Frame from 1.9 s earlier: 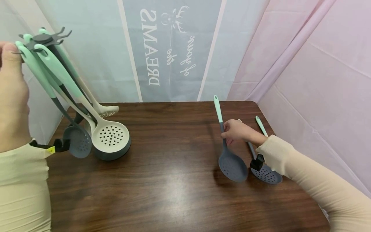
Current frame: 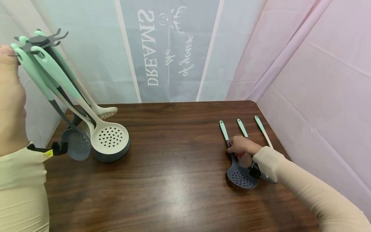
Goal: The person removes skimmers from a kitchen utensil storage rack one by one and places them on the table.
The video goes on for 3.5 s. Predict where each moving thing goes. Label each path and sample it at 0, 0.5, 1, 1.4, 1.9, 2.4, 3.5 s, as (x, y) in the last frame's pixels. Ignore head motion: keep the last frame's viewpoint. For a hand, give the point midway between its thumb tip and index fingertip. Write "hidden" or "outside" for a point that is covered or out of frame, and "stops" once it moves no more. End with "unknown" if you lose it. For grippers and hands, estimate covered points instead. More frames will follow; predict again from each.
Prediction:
right hand: (235, 151) (234, 152) (234, 151) (234, 150) (232, 135) (210, 113) (132, 101)

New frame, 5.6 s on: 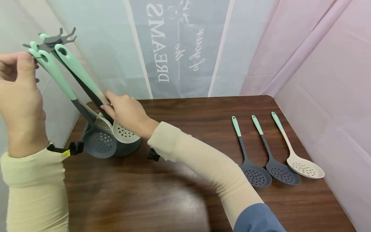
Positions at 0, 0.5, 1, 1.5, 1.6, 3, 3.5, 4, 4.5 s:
cream skimmer with mint handle: (104, 101) (105, 103) (105, 103) (113, 100) (115, 98) (187, 102) (200, 117) (209, 133) (212, 144)
left hand: (30, 51) (20, 48) (20, 41) (29, 46) (28, 47) stops
right hand: (107, 106) (107, 106) (107, 106) (113, 103) (115, 101) (185, 95) (200, 110) (209, 125) (213, 137)

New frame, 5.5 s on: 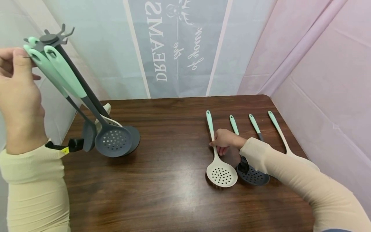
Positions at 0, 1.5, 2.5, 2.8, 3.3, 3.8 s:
left hand: (22, 46) (21, 45) (17, 50) (15, 49) (11, 40) (17, 43)
right hand: (216, 148) (216, 138) (192, 96) (183, 94) (159, 86) (133, 89)

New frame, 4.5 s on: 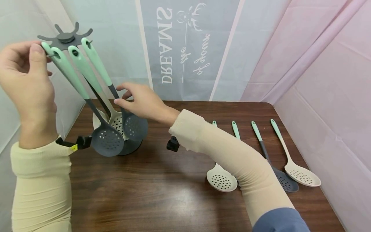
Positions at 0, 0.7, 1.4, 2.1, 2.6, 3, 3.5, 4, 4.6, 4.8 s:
dark gray skimmer with mint handle: (117, 96) (116, 98) (118, 96) (125, 95) (135, 95) (151, 104) (168, 121) (179, 138) (185, 155) (186, 155)
right hand: (116, 95) (115, 104) (117, 102) (124, 100) (133, 97) (150, 100) (169, 114) (180, 128) (186, 146) (187, 148)

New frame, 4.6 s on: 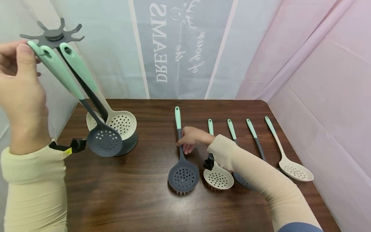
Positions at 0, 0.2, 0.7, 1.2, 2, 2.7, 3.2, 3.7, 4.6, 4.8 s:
cream skimmer with mint handle: (103, 101) (103, 101) (103, 101) (103, 101) (103, 101) (103, 101) (103, 101) (103, 101) (103, 94) (105, 93)
left hand: (27, 40) (26, 40) (24, 41) (25, 40) (23, 39) (21, 42) (21, 43) (23, 45) (20, 35) (20, 35)
right hand: (182, 146) (183, 147) (186, 149) (188, 148) (188, 147) (182, 114) (162, 94) (136, 90) (101, 94) (104, 95)

